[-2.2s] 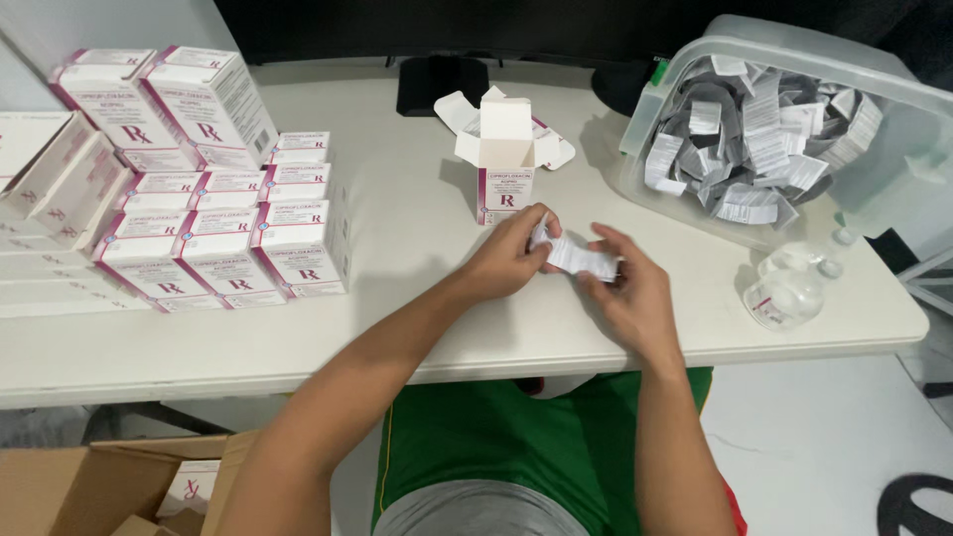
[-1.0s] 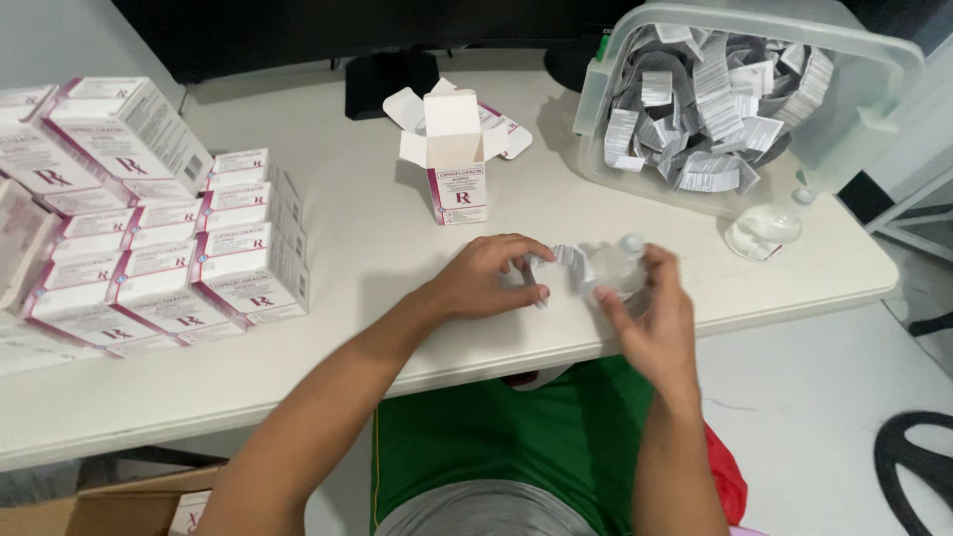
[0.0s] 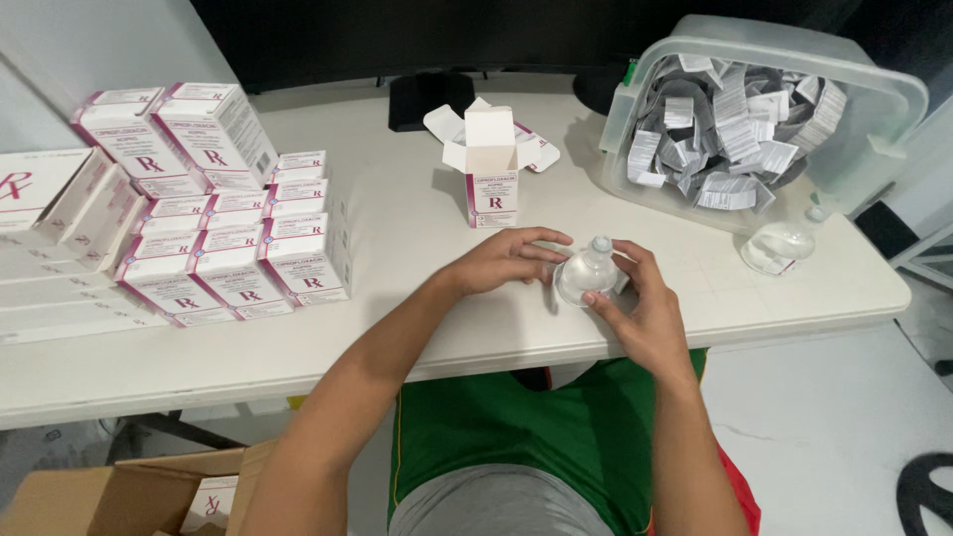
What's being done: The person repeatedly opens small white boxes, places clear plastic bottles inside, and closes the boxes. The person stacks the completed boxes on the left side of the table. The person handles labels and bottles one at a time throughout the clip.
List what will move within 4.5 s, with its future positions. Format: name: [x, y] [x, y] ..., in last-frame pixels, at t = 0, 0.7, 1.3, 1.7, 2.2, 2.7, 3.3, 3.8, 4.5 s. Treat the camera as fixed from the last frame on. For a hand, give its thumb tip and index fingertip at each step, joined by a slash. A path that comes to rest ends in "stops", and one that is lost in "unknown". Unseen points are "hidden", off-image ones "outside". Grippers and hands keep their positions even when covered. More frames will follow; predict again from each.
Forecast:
folded printed paper leaflet: [557, 283] [561, 273] [566, 263] [621, 266] [621, 266] [621, 266] [572, 303] [566, 309] [581, 317]
clear plastic bottle: [588, 275] [589, 276] [594, 278] [592, 283] [592, 283] [592, 283] [547, 295] [537, 297] [552, 303]
left hand: [541, 274]/[566, 244] [554, 298]/[562, 254] [548, 300]/[563, 251] [537, 320]/[524, 258] [532, 328]/[517, 285] [551, 322]/[524, 256] [536, 315]/[522, 279] [518, 304]/[515, 295] [535, 318]/[526, 303]
right hand: [584, 296]/[614, 245] [579, 307]/[616, 253] [585, 309]/[628, 248] [587, 305]/[651, 242] [577, 317]/[641, 268] [556, 320]/[616, 254] [553, 320]/[578, 285] [545, 318]/[581, 303] [538, 326]/[586, 279]

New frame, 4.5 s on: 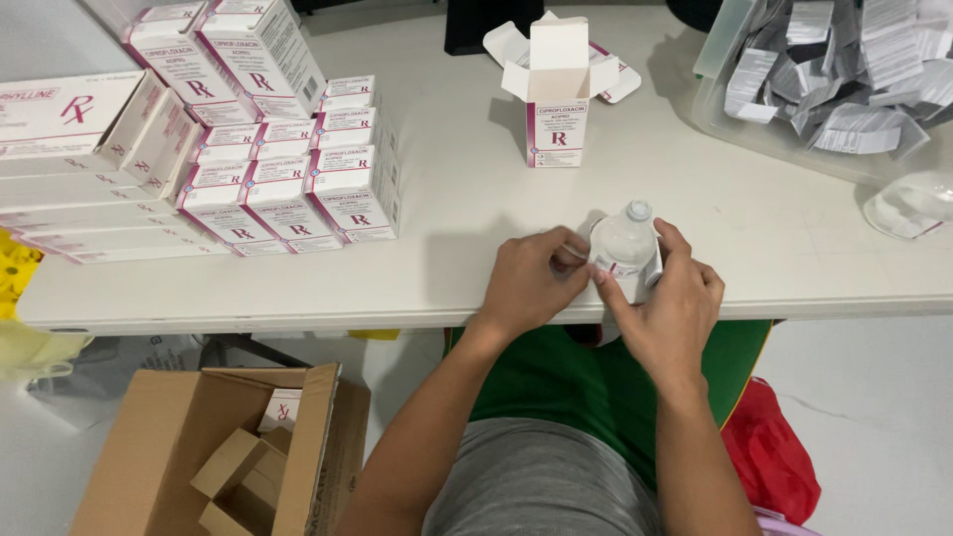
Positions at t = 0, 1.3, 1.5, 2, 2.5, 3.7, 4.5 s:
folded printed paper leaflet: [649, 268] [652, 269] [653, 265] [646, 273] [646, 273] [604, 299] [614, 301]
clear plastic bottle: [624, 247] [626, 253] [626, 254] [624, 252] [626, 253] [611, 287] [637, 290]
small white and pink Rx box: [557, 121] [557, 121] [557, 121] [557, 121] [557, 121] [552, 109] [599, 189]
left hand: [595, 265]/[586, 248] [606, 280]/[601, 226] [608, 280]/[599, 227] [608, 280]/[598, 224] [610, 281]/[599, 226] [531, 69]/[546, 17] [584, 158]/[576, 121]
right hand: [597, 274]/[660, 224] [610, 281]/[666, 240] [611, 281]/[662, 235] [612, 282]/[667, 231] [610, 283]/[666, 233] [592, 305]/[647, 248] [609, 298]/[669, 250]

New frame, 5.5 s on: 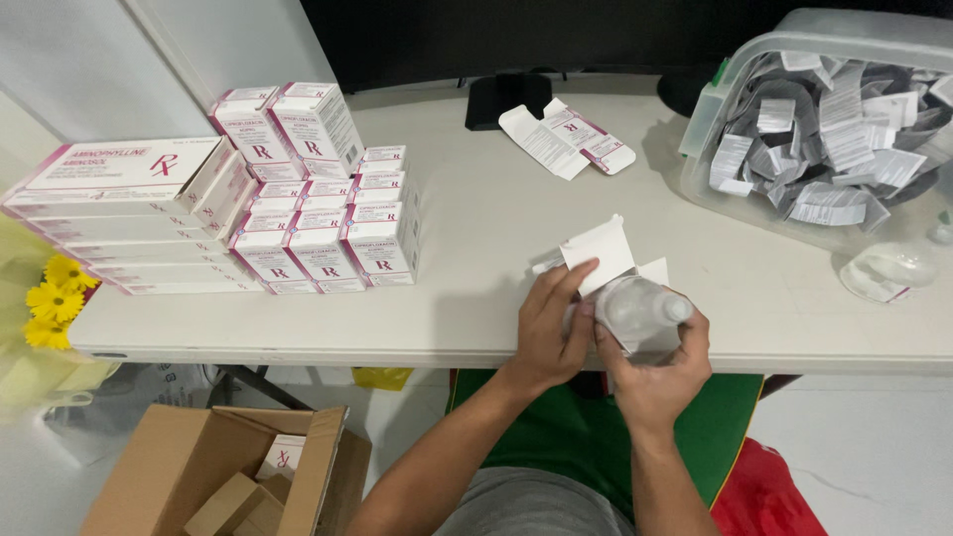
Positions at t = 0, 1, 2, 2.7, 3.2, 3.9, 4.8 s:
folded printed paper leaflet: [622, 337] [617, 299] hidden [585, 265] [568, 268] [568, 268] hidden
clear plastic bottle: [637, 314] [595, 258] [588, 270] [584, 282] [576, 282] [576, 282] hidden
small white and pink Rx box: [610, 301] [595, 305] [584, 312] [582, 299] [573, 307] [584, 297] [592, 302]
left hand: [585, 300]/[592, 261] [582, 293]/[572, 247] [552, 286]/[570, 247] [564, 286]/[567, 246] [561, 291]/[535, 257] [560, 292]/[520, 251] [587, 289]/[558, 232]
right hand: [601, 322]/[662, 294] [581, 294]/[632, 267] [605, 297]/[624, 288] [614, 291]/[628, 280] [612, 281]/[608, 273] [672, 268]/[680, 258] [623, 286]/[656, 228]

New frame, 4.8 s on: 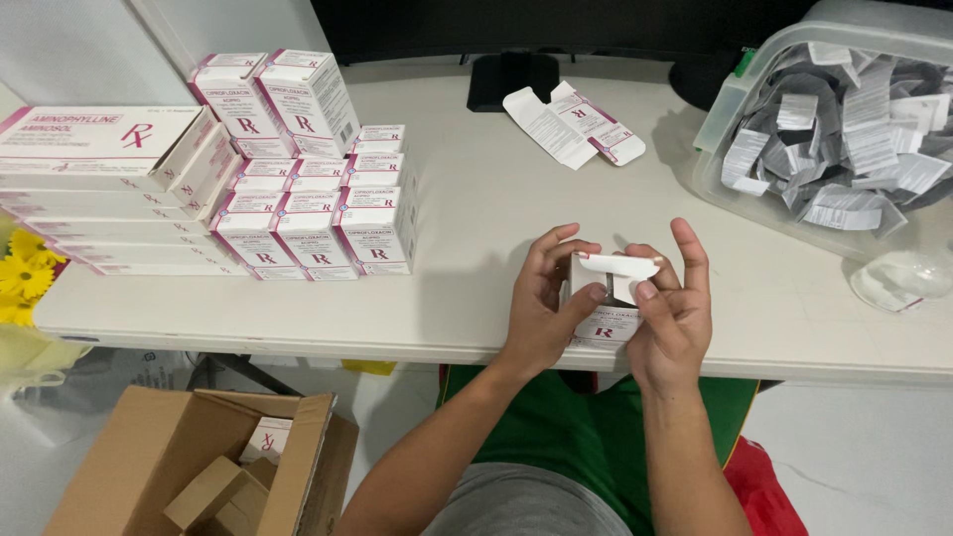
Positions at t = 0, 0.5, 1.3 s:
left hand: [601, 292]/[571, 230] [598, 298]/[593, 267] [580, 284]/[591, 273]
right hand: [638, 290]/[676, 229] [646, 300]/[640, 275] [650, 303]/[640, 285]

